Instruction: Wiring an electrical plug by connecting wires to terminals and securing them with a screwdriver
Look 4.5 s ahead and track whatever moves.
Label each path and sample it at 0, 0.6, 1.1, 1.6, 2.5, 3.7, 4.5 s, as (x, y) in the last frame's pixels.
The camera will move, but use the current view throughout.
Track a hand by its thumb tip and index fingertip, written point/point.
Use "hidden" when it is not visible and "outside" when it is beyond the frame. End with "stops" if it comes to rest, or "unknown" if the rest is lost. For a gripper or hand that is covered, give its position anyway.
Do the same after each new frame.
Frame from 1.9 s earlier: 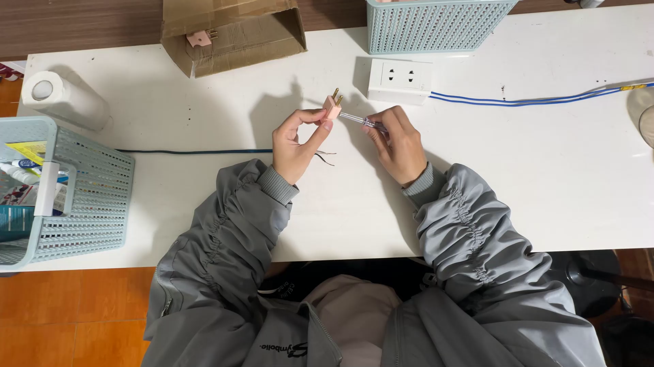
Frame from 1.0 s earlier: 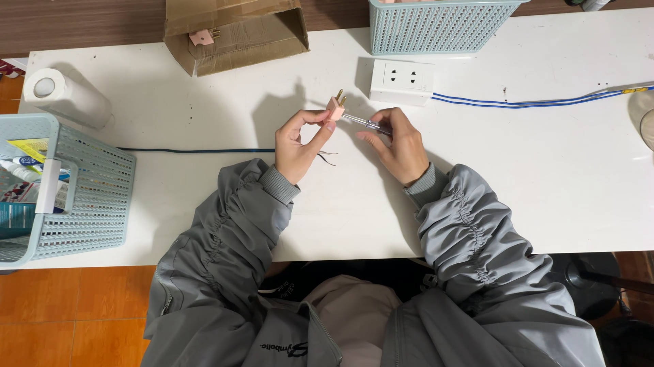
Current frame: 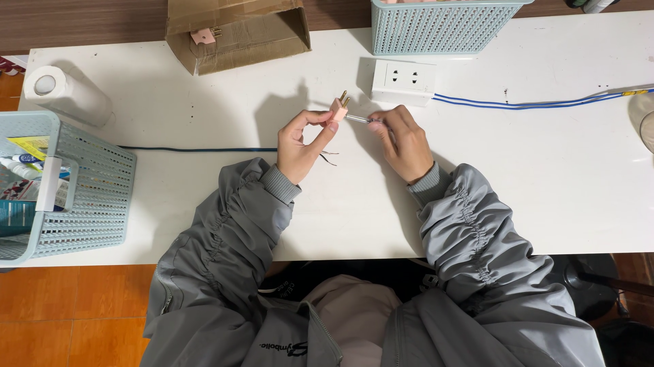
pink two-pin plug: (338, 110) (336, 109) (333, 107) (330, 106) (285, 96) hidden hidden
left hand: (335, 126)/(331, 116) (335, 124)/(328, 114) (331, 122)/(326, 112) (327, 121)/(324, 111) (269, 99)/(281, 87) (237, 91)/(239, 76) (320, 156)/(312, 142)
right hand: (371, 124)/(373, 121) (365, 129)/(377, 112) (367, 130)/(368, 125) (364, 131)/(358, 140) (285, 88)/(284, 87) (212, 44)/(228, 38) outside

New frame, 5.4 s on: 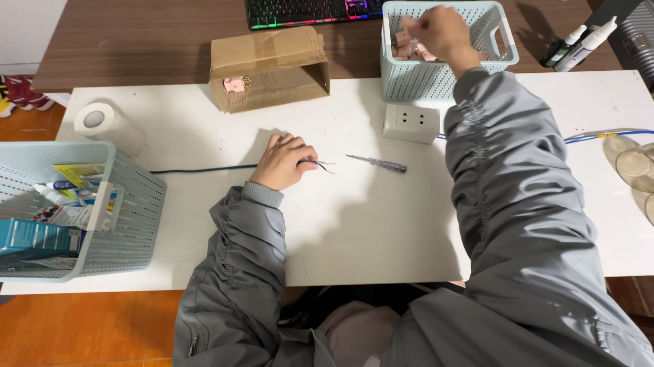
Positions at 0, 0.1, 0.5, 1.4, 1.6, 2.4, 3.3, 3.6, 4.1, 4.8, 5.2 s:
clear-handled screwdriver: (378, 163) (378, 163) (378, 161) (379, 156) (390, 135) (382, 167) (372, 178) stops
pink two-pin plug: (410, 25) (422, 5) (368, 167) (344, 148) (345, 148) (359, 170) (366, 183) stops
left hand: (317, 166)/(312, 164) (321, 165)/(317, 156) (359, 167)/(365, 153) (349, 156)/(344, 136) (349, 156)/(345, 138) (365, 175)/(362, 166) (373, 194)/(365, 180) stops
right hand: (407, 23)/(424, 41) (416, 10)/(442, 26) (376, 170)/(372, 161) (391, 161)/(395, 152) (401, 144)/(405, 136) (396, 162)/(394, 141) (375, 169)/(368, 163) (374, 176)/(372, 159) (373, 178)/(368, 161) (379, 172)/(375, 153) (378, 174)/(375, 156)

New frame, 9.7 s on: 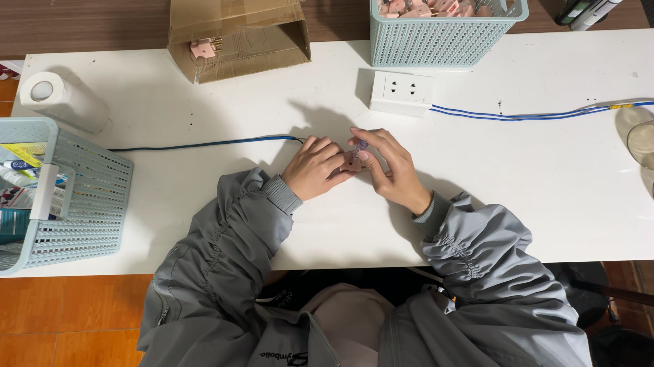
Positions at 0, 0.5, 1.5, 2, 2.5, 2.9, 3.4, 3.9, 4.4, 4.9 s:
clear-handled screwdriver: (360, 148) (357, 150) (407, 126) (392, 168) (367, 169) (362, 157) (383, 163) (380, 166) (397, 146) (395, 133)
pink two-pin plug: (350, 162) (348, 163) (349, 158) (325, 129) (320, 125) (320, 126) (349, 161) (352, 168) stops
pink plug cover: hidden hidden hidden hidden hidden hidden hidden (352, 165) (366, 141) (368, 141)
left hand: (351, 174)/(350, 159) (351, 174)/(351, 158) (344, 152)/(354, 144) (312, 122)/(323, 114) (306, 118)/(317, 110) (308, 120)/(318, 108) (344, 152)/(347, 143) (342, 154)/(344, 145) (344, 159)/(343, 145) (354, 176)/(350, 161)
right hand: (359, 153)/(352, 133) (354, 157)/(350, 134) (393, 132)/(399, 103) (363, 166)/(354, 164) (347, 164)/(335, 159) (340, 154)/(333, 143) (354, 173)/(355, 147) (357, 178)/(359, 159) (369, 155)/(372, 135) (384, 148)/(380, 121)

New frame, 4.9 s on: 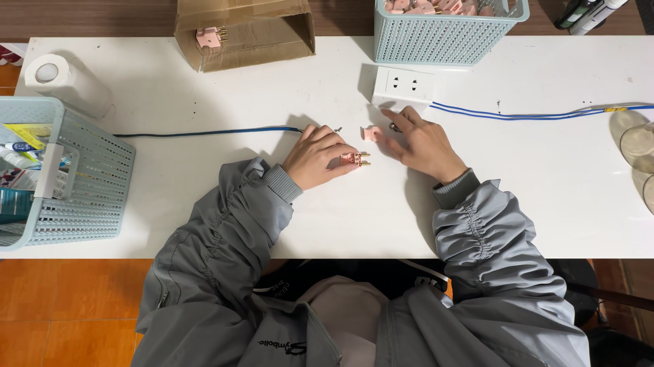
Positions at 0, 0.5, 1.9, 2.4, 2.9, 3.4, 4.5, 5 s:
clear-handled screwdriver: (398, 126) (400, 124) (370, 134) (366, 140) (369, 136) (368, 135) (372, 135) (419, 107)
left hand: (356, 168)/(352, 153) (359, 166)/(354, 154) (358, 164)/(354, 153) (357, 165)/(348, 155) (356, 163)/(348, 153) (358, 162)/(347, 155) (355, 163)/(349, 152) (353, 148)/(349, 136)
right hand: (386, 141)/(383, 114) (405, 114)/(399, 100) (376, 135)/(373, 112) (364, 145)/(361, 125) (366, 141)/(366, 118) (371, 139)/(370, 115) (371, 138)/(368, 116) (420, 103)/(431, 87)

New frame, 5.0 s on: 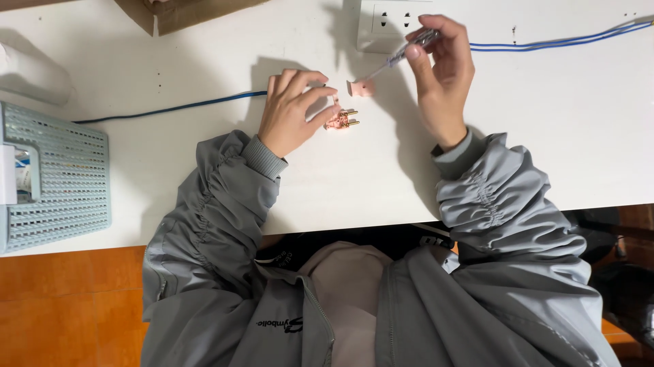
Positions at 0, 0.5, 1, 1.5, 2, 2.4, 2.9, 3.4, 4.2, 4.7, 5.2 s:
clear-handled screwdriver: (399, 56) (381, 57) (365, 65) stops
blue cable with stripped ends: (186, 106) (186, 106) (181, 106) (193, 111) (197, 118) stops
small pink cord clamp: (336, 101) (336, 87) stops
left hand: (339, 109)/(333, 95) (301, 82)/(297, 65) (280, 84)/(270, 85) (311, 96)/(310, 96) (328, 107)/(325, 109) (324, 106)/(322, 110) (327, 108)/(324, 118) (317, 94)/(313, 104) (315, 94)/(312, 104) (311, 93)/(308, 103) (329, 123)/(321, 110)
right hand: (409, 47)/(421, 23) (392, 60)/(395, 49) (384, 73)/(376, 60) (344, 95)/(348, 84) (340, 103)/(343, 102) (342, 105)/(346, 84) (337, 108)/(344, 103) (330, 117)/(340, 92) (330, 109)/(341, 99) (338, 104)/(343, 100) (350, 113)/(357, 102)

